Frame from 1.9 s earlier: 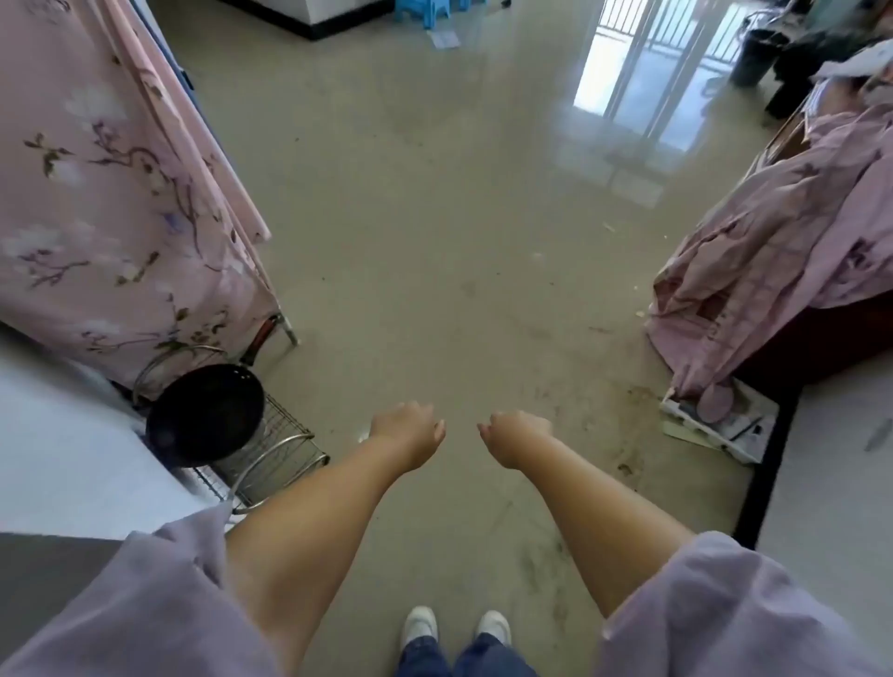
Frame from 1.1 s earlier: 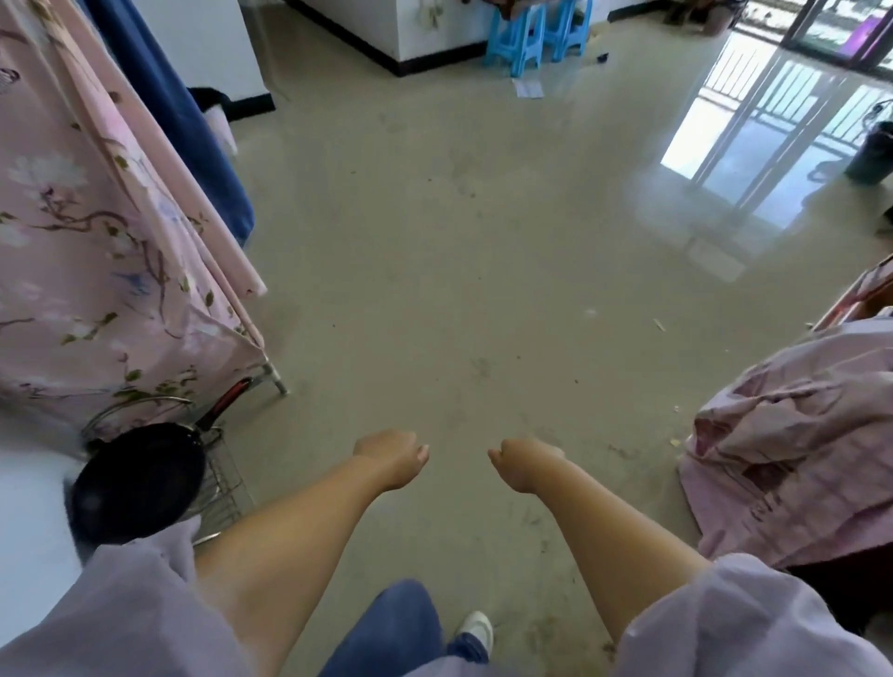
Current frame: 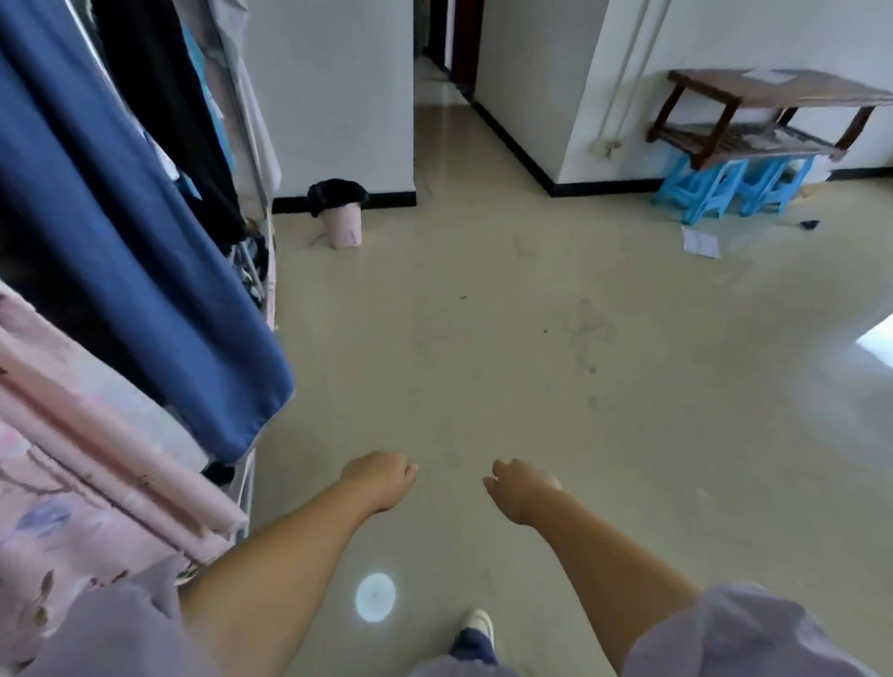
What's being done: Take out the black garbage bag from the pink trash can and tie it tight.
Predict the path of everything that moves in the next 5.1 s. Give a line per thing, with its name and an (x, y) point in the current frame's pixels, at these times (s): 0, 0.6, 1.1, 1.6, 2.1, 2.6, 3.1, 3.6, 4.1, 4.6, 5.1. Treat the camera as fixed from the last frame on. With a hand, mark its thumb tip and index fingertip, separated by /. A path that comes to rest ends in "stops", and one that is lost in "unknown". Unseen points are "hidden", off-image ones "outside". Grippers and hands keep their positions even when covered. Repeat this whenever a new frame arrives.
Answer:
left hand: (413, 461)/(397, 475) (394, 287)/(387, 298) (387, 197)/(380, 207) (391, 150)/(385, 160) (365, 131)/(361, 141) (353, 171)/(352, 181) (319, 204)/(316, 216) (316, 205)/(317, 207) (327, 183)/(327, 182) (326, 180)/(327, 185) (336, 196)/(341, 192)
right hand: (491, 476)/(500, 473) (440, 291)/(447, 298) (427, 202)/(433, 209) (422, 149)/(427, 158) (398, 129)/(403, 138) (374, 166)/(377, 173) (362, 194)/(363, 191) (361, 196)/(363, 202) (356, 173)/(358, 177) (346, 189)/(343, 192) (351, 192)/(347, 190)

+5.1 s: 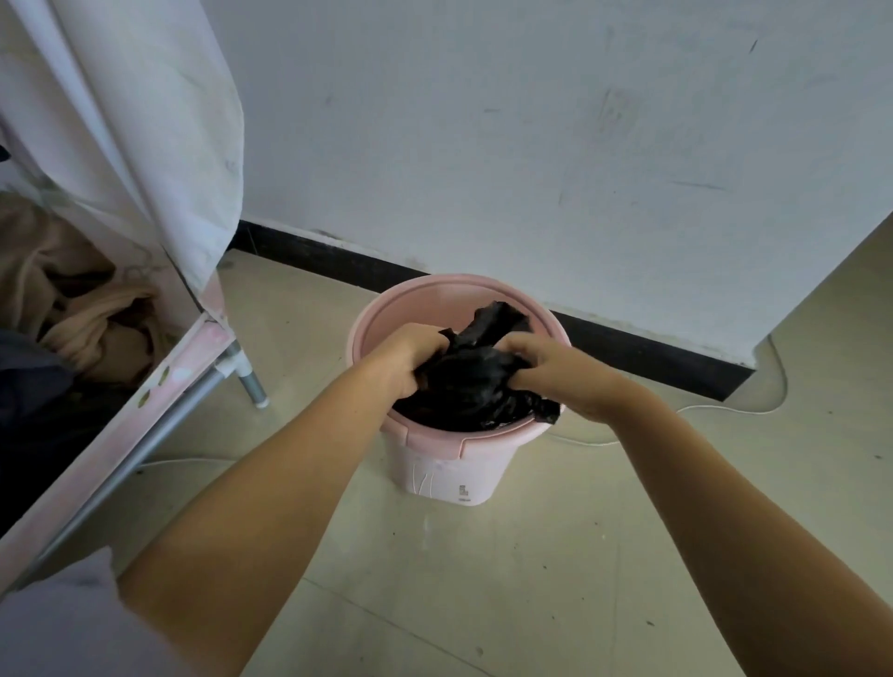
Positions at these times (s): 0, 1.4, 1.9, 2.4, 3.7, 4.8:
black garbage bag: (470, 377) (463, 333) (614, 227) (637, 457) (614, 497) (596, 462)
left hand: (440, 359)/(464, 354) (380, 381)/(385, 368) (373, 368)/(359, 355) (378, 345)/(381, 349) (544, 328)/(565, 338) (506, 282)/(541, 273)
right hand: (504, 380)/(484, 368) (500, 267)/(487, 254) (743, 159)/(762, 128) (669, 400)/(664, 391) (725, 497)/(756, 543) (816, 419)/(764, 404)

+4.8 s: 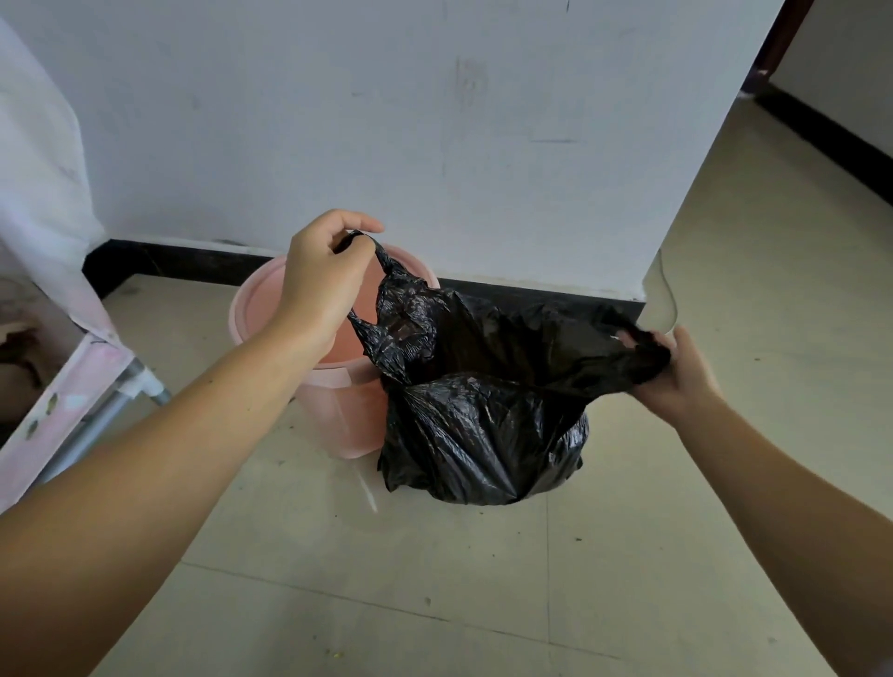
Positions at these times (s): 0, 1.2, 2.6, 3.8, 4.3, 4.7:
black garbage bag: (484, 398) (503, 436) (481, 457) (500, 523) (495, 514) (489, 524)
left hand: (358, 244)/(383, 229) (521, 309)/(520, 248) (436, 394)/(420, 408) (497, 409)/(516, 392) (473, 394)/(480, 392) (504, 407)/(484, 425)
right hand: (666, 326)/(626, 322) (494, 294)/(486, 325) (555, 309)/(536, 334) (490, 415)/(493, 427) (525, 402)/(519, 408) (508, 401)/(524, 413)

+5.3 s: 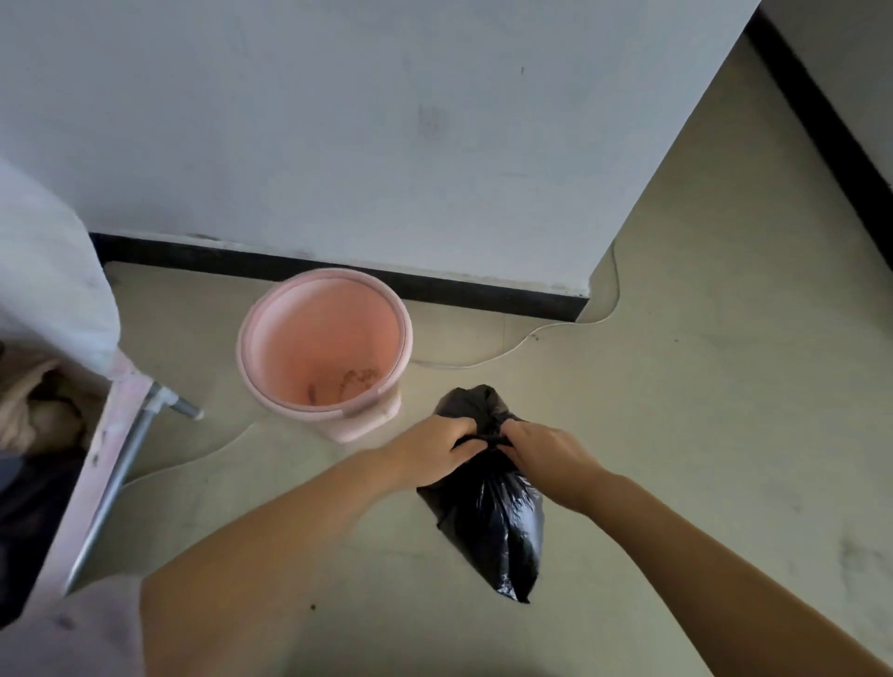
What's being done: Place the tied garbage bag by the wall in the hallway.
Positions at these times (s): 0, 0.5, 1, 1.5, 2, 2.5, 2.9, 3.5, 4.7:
black garbage bag: (488, 503) (459, 490) (213, 304) hidden hidden hidden hidden hidden hidden
left hand: (483, 440)/(462, 453) (483, 181)/(462, 241) unknown
right hand: (495, 439)/(507, 439) (554, 209)/(580, 242) unknown

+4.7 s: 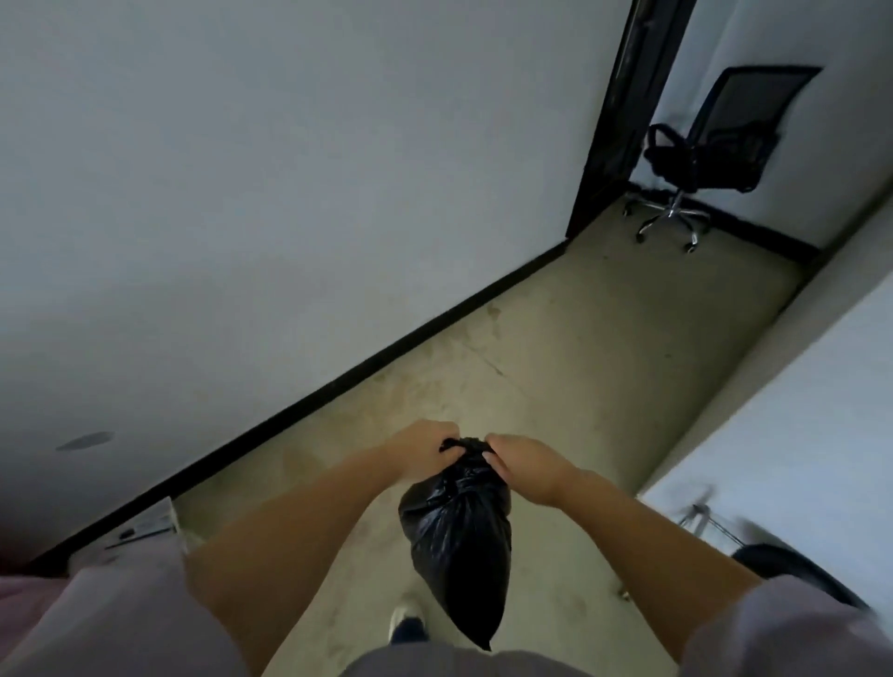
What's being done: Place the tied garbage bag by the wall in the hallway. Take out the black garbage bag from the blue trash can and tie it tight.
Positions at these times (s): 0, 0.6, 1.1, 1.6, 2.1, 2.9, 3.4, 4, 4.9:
black garbage bag: (459, 542) (526, 304) (574, 225) (583, 182) (566, 222) (544, 251) (546, 251) (546, 251) hidden
left hand: (462, 444)/(448, 453) (529, 264)/(521, 266) (577, 199)/(571, 200) (572, 166)/(569, 169) (540, 181)/(543, 178) (532, 183)/(528, 182) (534, 159)/(530, 162) (482, 150)/(477, 158) (585, 348)/(582, 359)
right hand: (486, 450)/(493, 455) (545, 269)/(548, 279) (591, 201)/(593, 210) (587, 170)/(591, 173) (567, 206)/(568, 213) (552, 246)/(555, 241) (559, 167)/(562, 164) (504, 147)/(511, 150) (519, 312)/(510, 319)

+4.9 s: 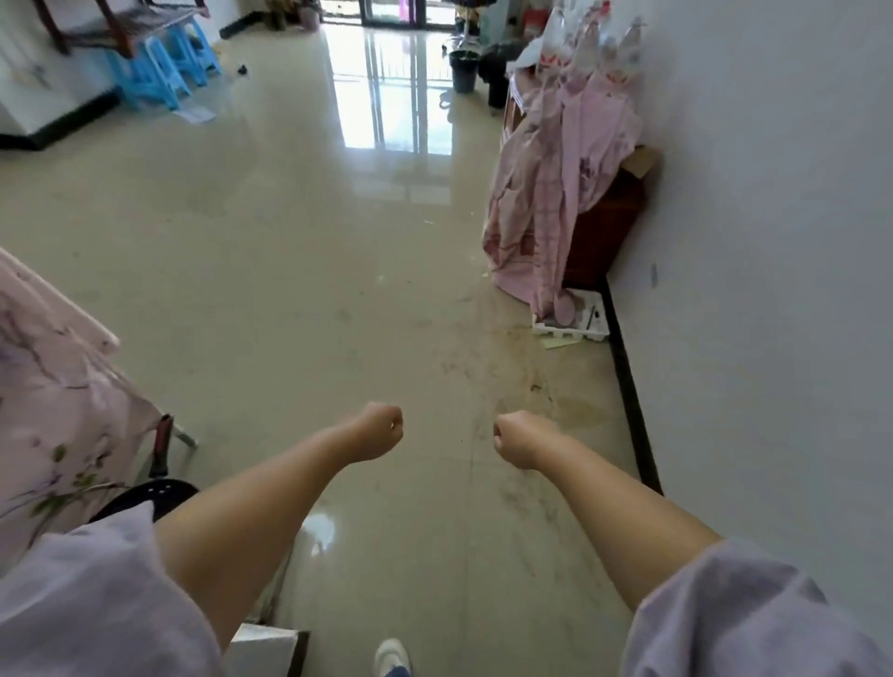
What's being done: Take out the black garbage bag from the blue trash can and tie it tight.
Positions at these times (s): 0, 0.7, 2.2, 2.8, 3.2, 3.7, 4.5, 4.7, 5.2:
left hand: (396, 424)/(395, 431) (373, 260)/(375, 270) (404, 71)/(406, 79) (407, 35)/(408, 43) (408, 19)/(408, 26) (397, 2)/(398, 9) outside outside outside/(433, 0)
right hand: (496, 433)/(504, 440) (448, 285)/(452, 293) (441, 76)/(443, 84) (436, 40)/(437, 49) (440, 27)/(441, 35) (424, 13)/(425, 19) outside/(445, 1) outside/(443, 3) (446, 4)/(445, 8)

